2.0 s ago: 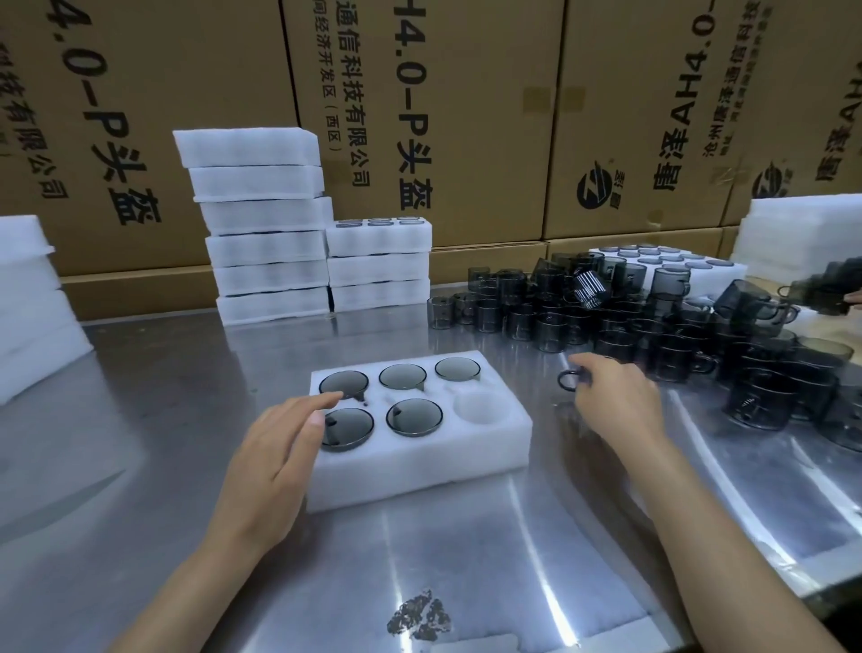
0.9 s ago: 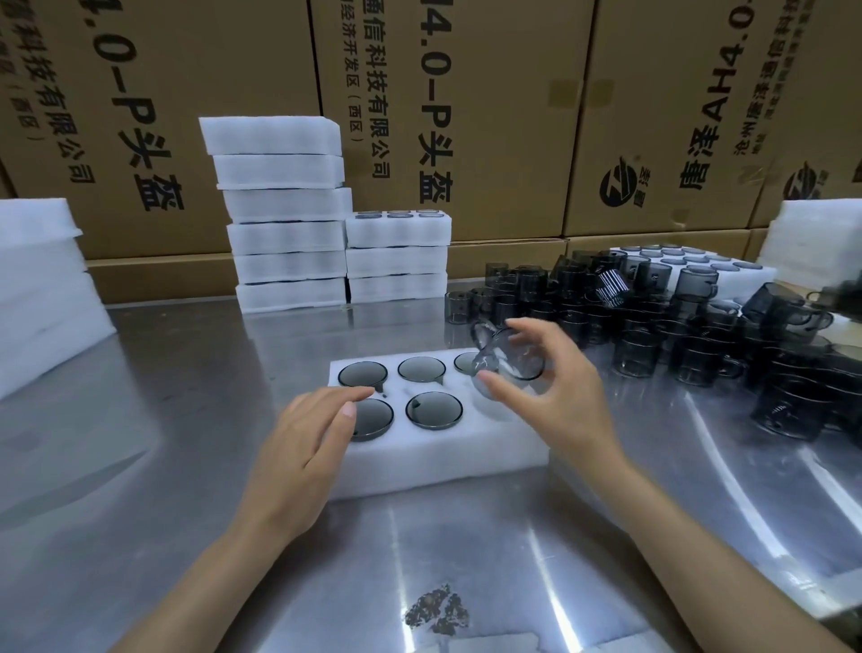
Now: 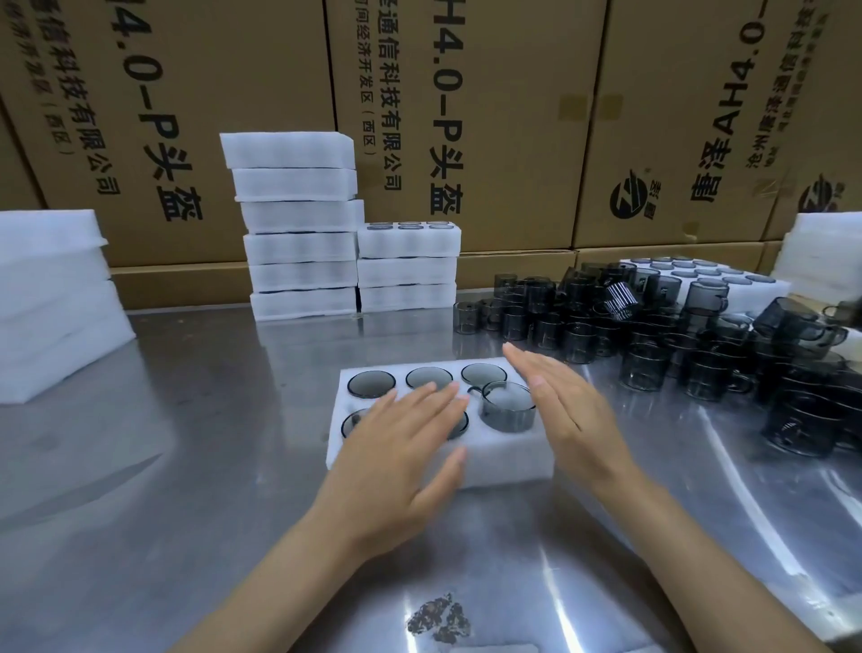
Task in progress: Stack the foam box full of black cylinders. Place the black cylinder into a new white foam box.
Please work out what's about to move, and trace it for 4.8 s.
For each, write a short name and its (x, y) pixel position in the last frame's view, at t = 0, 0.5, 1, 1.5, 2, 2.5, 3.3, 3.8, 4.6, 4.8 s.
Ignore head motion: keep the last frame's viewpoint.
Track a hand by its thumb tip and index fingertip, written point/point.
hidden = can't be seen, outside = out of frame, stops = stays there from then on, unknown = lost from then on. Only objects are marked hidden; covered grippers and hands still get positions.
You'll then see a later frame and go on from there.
white foam tray with six holes: (442, 424) (442, 424) (442, 424) (424, 335) (423, 241) hidden hidden hidden (408, 211) (408, 211)
dark glass cup: (508, 405) (498, 411) (504, 413) (495, 335) (470, 234) hidden hidden hidden (438, 197) (438, 197)
left hand: (460, 449)/(466, 402) (495, 457)/(494, 426) (383, 395)/(371, 370) (373, 353)/(364, 325) (448, 392)/(423, 348) unknown
right hand: (531, 375)/(503, 344) (504, 408)/(479, 381) (537, 379)/(533, 382) (493, 346)/(490, 329) (467, 231)/(475, 241) unknown

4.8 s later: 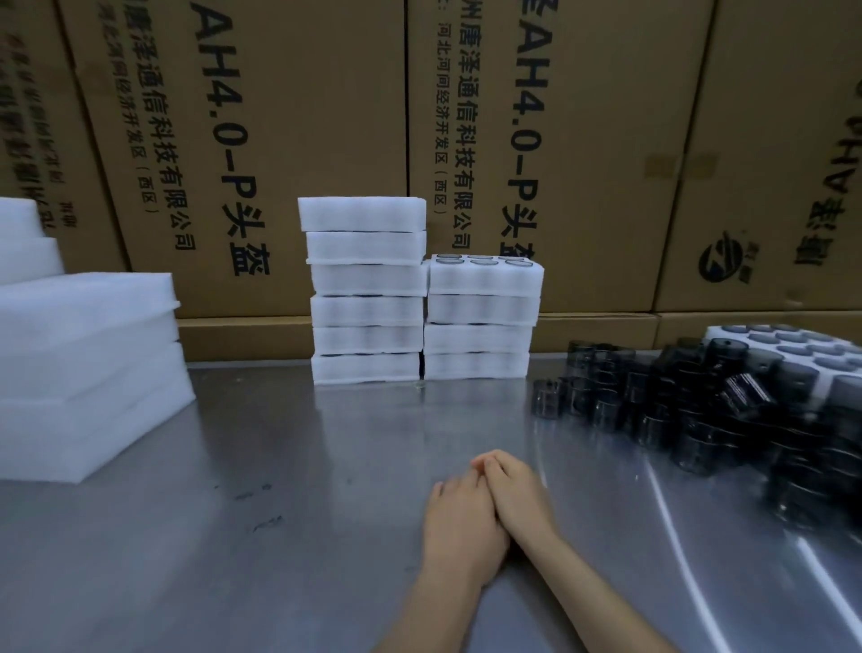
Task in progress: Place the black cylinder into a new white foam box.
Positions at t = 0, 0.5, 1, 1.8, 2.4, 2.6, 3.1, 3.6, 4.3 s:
white foam tray with six holes: (84, 303) (84, 303) (66, 304) (46, 271) (168, 258) (347, 381) outside (578, 637) (586, 627)
dark glass cup: hidden hidden hidden hidden hidden hidden (716, 467) (716, 467) (704, 451)
left hand: (491, 498)/(488, 460) (438, 576)/(436, 556) (86, 375)/(25, 336) (16, 343)/outside (132, 313)/(124, 299) (238, 403)/(257, 393) (349, 578)/(379, 553) (447, 511)/(451, 480) (449, 531)/(439, 482)
right hand: (486, 462)/(467, 470) (445, 545)/(447, 533) (419, 556)/(446, 516) (414, 551)/(442, 508) (419, 557)/(448, 517) (462, 513)/(469, 497) (664, 493)/(624, 484) (625, 474)/(594, 480) (692, 461)/(706, 448)

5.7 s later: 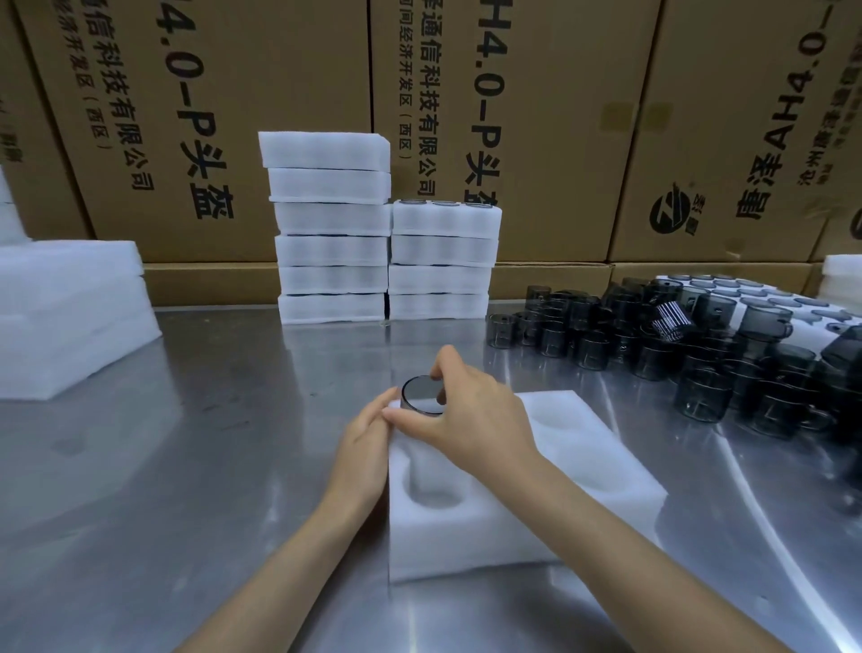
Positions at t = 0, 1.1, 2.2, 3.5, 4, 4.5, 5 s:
dark glass cup: (426, 401) (426, 418) stops
dark glass cup: hidden hidden (604, 315) (498, 404) (502, 406) (497, 416) (494, 415)
left hand: (389, 409)/(412, 386) (404, 418)/(425, 408) (400, 410)/(427, 421) (401, 417)/(425, 415) (488, 453)/(497, 389) (490, 442)/(503, 409) (415, 452)/(450, 412)
right hand: (382, 409)/(437, 382) (433, 412)/(419, 391) (588, 316)/(609, 306) (467, 420)/(462, 363) (519, 414)/(493, 371) (510, 416)/(486, 397) (598, 378)/(605, 355)

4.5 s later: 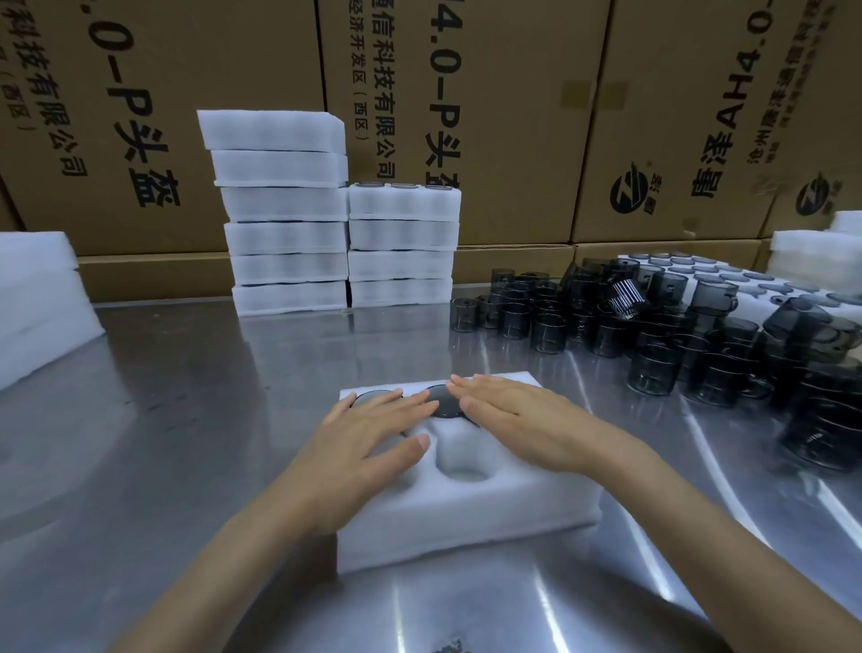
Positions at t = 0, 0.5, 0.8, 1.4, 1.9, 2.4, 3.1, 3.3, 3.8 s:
dark glass cup: (548, 333) (548, 333) (548, 333) (562, 355) (564, 385) (568, 341) (516, 378) (513, 382) (518, 393)
left hand: (435, 427)/(450, 393) (363, 441)/(400, 398) (371, 438)/(404, 406) (362, 437)/(407, 411) (358, 437)/(404, 411) (362, 435)/(404, 412) (361, 437)/(403, 418) (363, 433)/(407, 399) (486, 420)/(512, 364)
right hand: (461, 400)/(439, 382) (554, 357)/(562, 335) (551, 346)/(564, 312) (551, 361)/(564, 356) (535, 384)/(578, 367) (540, 334)/(581, 322) (491, 387)/(491, 343) (506, 364)/(503, 320) (534, 367)/(500, 348)

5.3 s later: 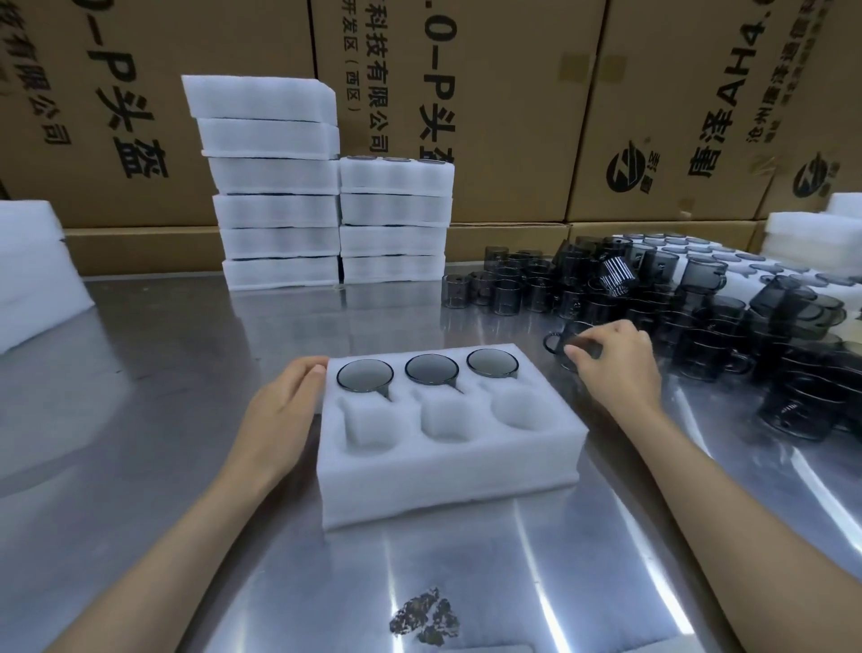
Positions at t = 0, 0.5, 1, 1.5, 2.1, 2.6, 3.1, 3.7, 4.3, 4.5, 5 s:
dark glass cup: (576, 346) (469, 323) (357, 407) (363, 413) (360, 434) (364, 419) stops
dark glass cup: hidden hidden hidden hidden hidden hidden (603, 314) (600, 315) (571, 342) (552, 354) (461, 341)
left hand: (315, 366)/(343, 367) (327, 366)/(340, 360) (328, 369)/(339, 359) (323, 370)/(338, 355) (323, 450)/(348, 435) (338, 463)/(360, 433) (364, 467)/(350, 445) stops
right hand: (569, 342)/(574, 340) (440, 301)/(469, 317) (306, 417)/(352, 406) (306, 435)/(347, 383) (343, 453)/(347, 380) (491, 318)/(469, 305) (592, 339)/(603, 316) (593, 326)/(609, 302) (559, 333)/(582, 337) (539, 347)/(570, 355) (442, 355)/(464, 301)

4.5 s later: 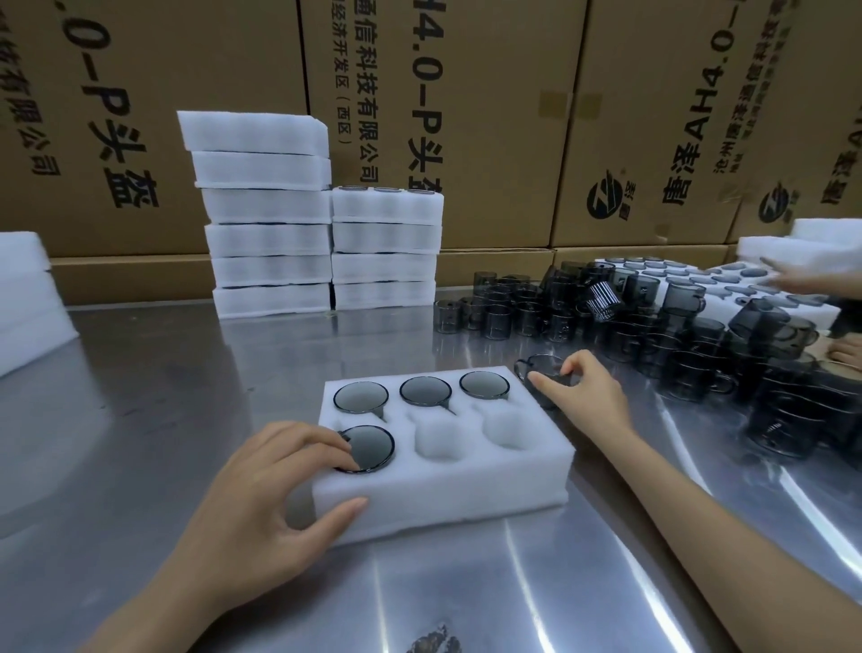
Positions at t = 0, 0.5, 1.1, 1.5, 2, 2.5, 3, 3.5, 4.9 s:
dark glass cup: (545, 378) (462, 370) (447, 423) (447, 425) (439, 436) (446, 430) (437, 438) (434, 442) (441, 436)
left hand: (365, 498)/(358, 473) (367, 499)/(357, 474) (368, 493)/(364, 462) (420, 501)/(429, 410) (414, 483)/(431, 426) (366, 457)/(371, 381) (413, 500)/(428, 421) (413, 502)/(426, 446) (414, 485)/(431, 453)
right hand: (532, 371)/(563, 379) (444, 385)/(462, 331) (419, 443)/(449, 394) (466, 401)/(443, 351) (456, 429)/(422, 402) (433, 450)/(429, 398) (449, 437)/(420, 385) (441, 455)/(413, 400) (495, 336)/(504, 303)

